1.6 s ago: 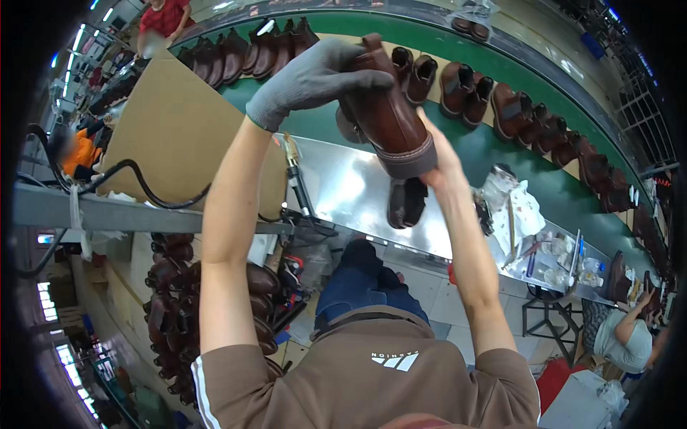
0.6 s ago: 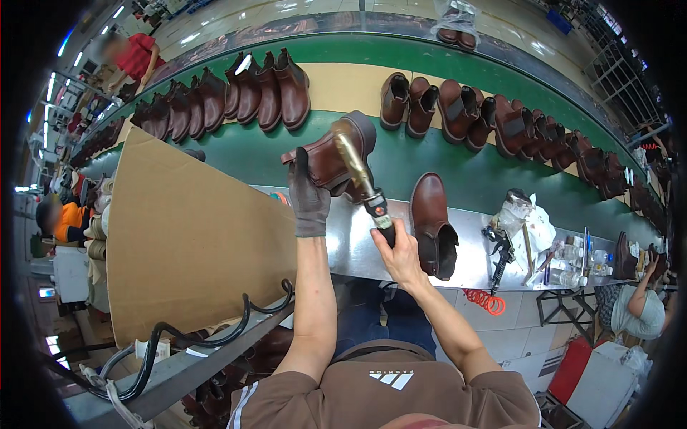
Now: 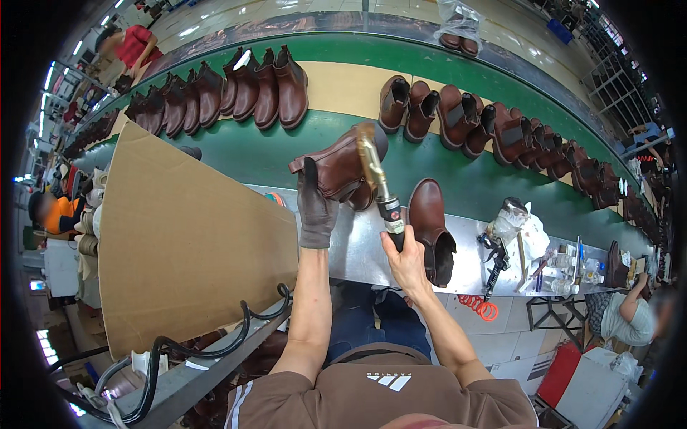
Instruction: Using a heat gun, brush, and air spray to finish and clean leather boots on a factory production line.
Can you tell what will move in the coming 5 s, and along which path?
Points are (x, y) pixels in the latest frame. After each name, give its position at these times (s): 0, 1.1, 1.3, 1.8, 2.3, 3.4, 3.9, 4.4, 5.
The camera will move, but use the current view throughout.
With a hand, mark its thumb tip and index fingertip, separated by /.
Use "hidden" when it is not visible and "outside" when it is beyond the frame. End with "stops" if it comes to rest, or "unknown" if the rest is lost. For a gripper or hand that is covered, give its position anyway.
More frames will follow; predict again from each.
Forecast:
brown leather boot: (339, 166) (349, 145) (321, 124) (416, 159) (471, 248) (409, 232) (397, 227) (386, 228) (427, 242)
heat gun with brass nozzle: (382, 190) (417, 187) (373, 221) (310, 247) stops
pointed wooden stick: (522, 255) (522, 255) (522, 255) (522, 255) (520, 236) (407, 214) (406, 214) (399, 217) (423, 219)
left hand: (306, 165)/(319, 149) (303, 150)/(315, 136) (282, 130)/(286, 116) (300, 130)/(321, 113) (379, 184)/(380, 173) (351, 216)/(358, 201) (347, 213)/(356, 200) (350, 214)/(351, 197) (358, 210)/(362, 190)
right hand: (381, 238)/(396, 237) (395, 235)/(401, 234) (364, 256)/(365, 262) (329, 291)/(330, 275) (513, 252)/(518, 242) (400, 216)/(403, 222) (406, 212)/(396, 228) (398, 215)/(389, 221) (410, 213)/(408, 216)

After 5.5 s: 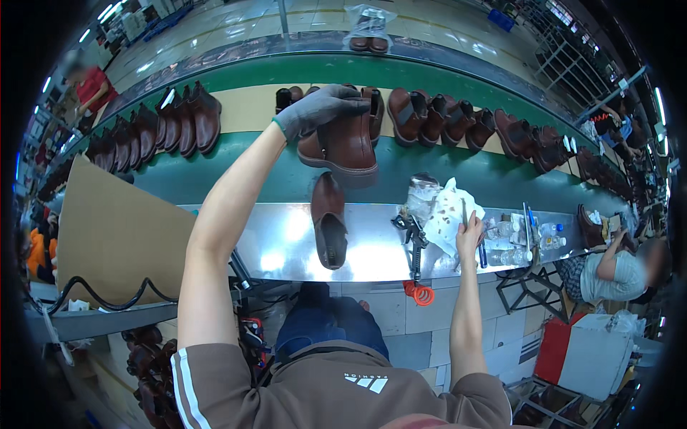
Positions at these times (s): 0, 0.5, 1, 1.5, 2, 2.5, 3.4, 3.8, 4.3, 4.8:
brown leather boot: (343, 142) (411, 182) (424, 204) (422, 209) (427, 244) (430, 271) (430, 271) (430, 271) (430, 271) (385, 214)
brown leather boot: (328, 219) (328, 219) (328, 219) (328, 219) (328, 219) (326, 221) (319, 221) (327, 224) (332, 236) (356, 237)
spray gun with wrapped cup: (414, 220) (423, 221) (474, 248) (478, 270) (480, 281) (454, 292) (405, 268) (431, 243) (429, 218) (420, 211)
pointed wooden stick: (464, 212) (460, 232) stops
left hand: (367, 105)/(366, 108) (409, 161)/(398, 158) (421, 179)/(408, 180) (422, 184)/(407, 182) (409, 221)/(400, 213) (314, 245)/(311, 242) (292, 230)/(295, 230) (309, 248)/(309, 245) (287, 242)/(297, 245) (328, 233)/(335, 227)
right hand: (461, 226)/(473, 212) (407, 247)/(412, 248) (432, 288)/(446, 271) (433, 311)/(447, 292) (442, 315)/(445, 306) (421, 320)/(421, 316) (385, 303)/(387, 297) (405, 283)/(405, 275) (425, 244)/(438, 239) (404, 236)/(395, 238)

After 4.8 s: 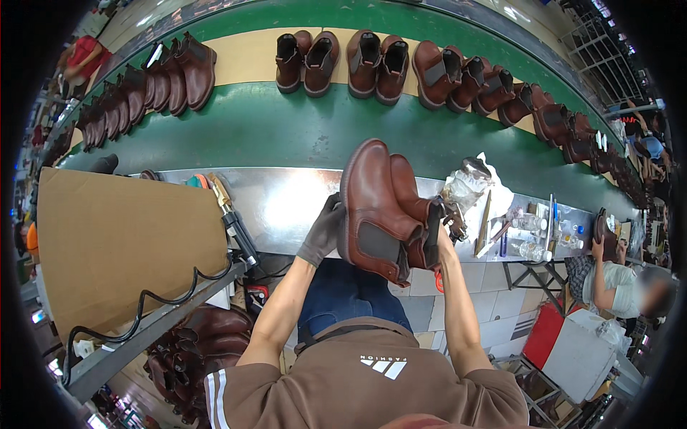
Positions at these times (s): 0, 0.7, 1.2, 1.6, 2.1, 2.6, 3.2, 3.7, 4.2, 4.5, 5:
brown leather boot: (416, 209) (391, 184) (369, 202) (381, 187) (381, 214) (381, 214) (381, 214) (381, 214) (381, 214) (381, 214) (400, 221)
brown leather boot: (374, 212) (345, 169) (339, 174) (348, 175) (333, 195) (341, 194) (346, 195) (345, 195) (337, 196) (341, 206) (336, 208)
pointed wooden stick: (484, 221) (484, 221) (484, 221) (484, 221) (502, 195) (355, 219) (356, 223) (362, 223) (506, 177) (506, 191) (485, 226)
left hand: (342, 206)/(351, 198) (321, 183)/(354, 170) (315, 192)/(355, 177) (324, 195)/(359, 182) (311, 213)/(342, 205) (316, 219)/(344, 206) (319, 220)/(345, 206) (321, 219)/(346, 204) (313, 222)/(341, 210) (319, 233)/(340, 227) (333, 250)/(331, 238)
right hand: (425, 213)/(414, 213) (412, 177)/(399, 190) (405, 138)/(398, 118) (484, 146)/(484, 131) (493, 202)/(496, 191) (369, 228)/(378, 226) (369, 228)/(379, 226) (376, 230)/(376, 222) (497, 191)/(496, 181) (492, 191)/(502, 177) (356, 241)/(361, 235)

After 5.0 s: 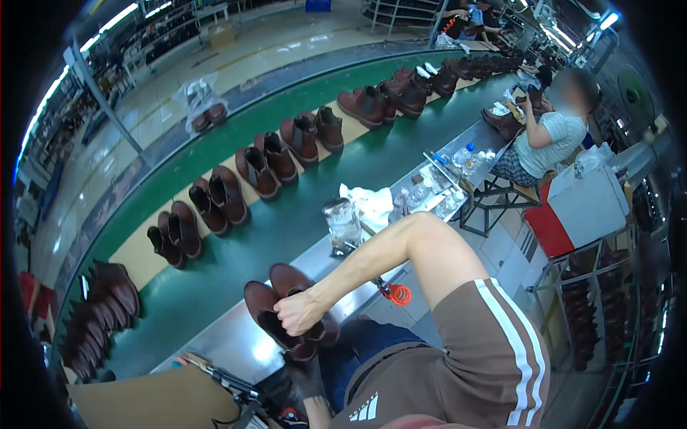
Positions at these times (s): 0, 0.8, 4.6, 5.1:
brown leather boot: (301, 295) (249, 309) hidden hidden
brown leather boot: (273, 317) (286, 275) hidden hidden
spray gun with wrapped cup: (346, 234) (346, 234) (281, 253) (283, 240)
left hand: (300, 346)/(293, 340) (259, 297)/(256, 287) unknown
right hand: (298, 329)/(298, 323) (360, 223)/(358, 207) (285, 317)/(277, 284) (279, 292)/(283, 282)

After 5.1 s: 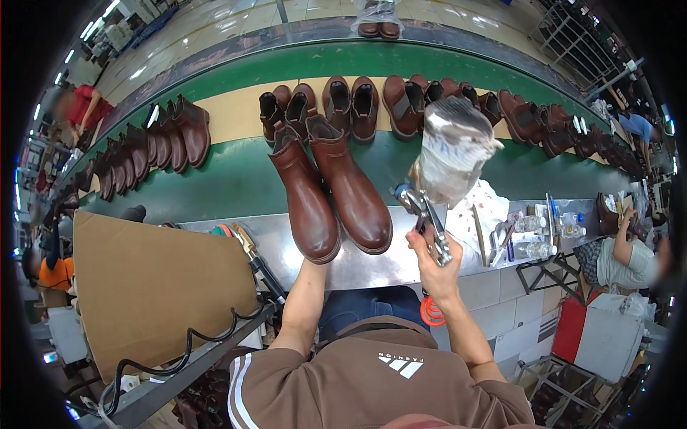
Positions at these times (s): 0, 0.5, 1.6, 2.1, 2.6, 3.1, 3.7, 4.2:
brown leather boot: hidden (242, 191) (332, 249) (347, 229) stops
brown leather boot: hidden (288, 183) (358, 248) (365, 232) stops
spray gun with wrapped cup: (435, 191) (441, 207) (434, 219) stops
small reddish touch-up brush: (505, 238) (505, 238) (513, 238) (371, 230) (388, 241) stops
small stained white container: (514, 219) (514, 219) (515, 217) (329, 213) (316, 217) (337, 227) stops
right hand: (408, 236)/(415, 228) (425, 240)/(425, 238) (507, 244)/(512, 243) (393, 261)/(389, 235) (395, 270)/(395, 247) stops

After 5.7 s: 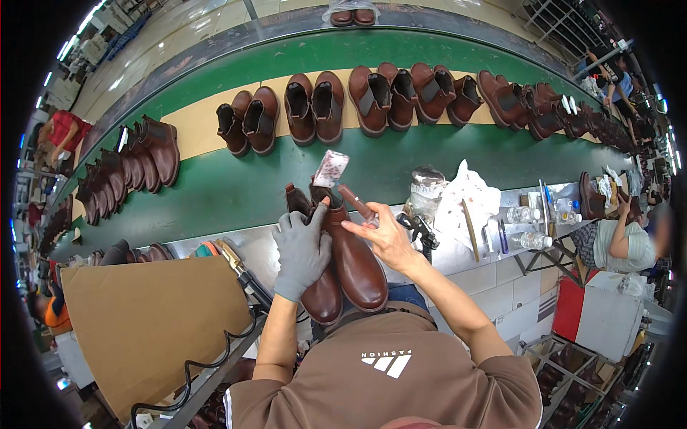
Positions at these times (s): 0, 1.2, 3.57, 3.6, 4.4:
brown leather boot: (319, 281) (260, 237) (353, 219) (357, 234) (358, 251)
brown leather boot: (353, 257) (298, 201) (318, 193) (316, 202) (327, 246)
small reddish touch-up brush: (357, 204) (491, 222) hidden hidden (482, 224)
small stained white container: (331, 168) hidden hidden hidden (498, 208)
left hand: (324, 236)/(324, 199) (248, 167)/(252, 189) (314, 212)/(302, 211) (325, 223)/(314, 221) (281, 241)/(301, 246)
right hand: (371, 231)/(346, 222) (479, 222)/(496, 212) (425, 234)/(442, 181) (445, 220)/(465, 171) (383, 239)/(373, 242)

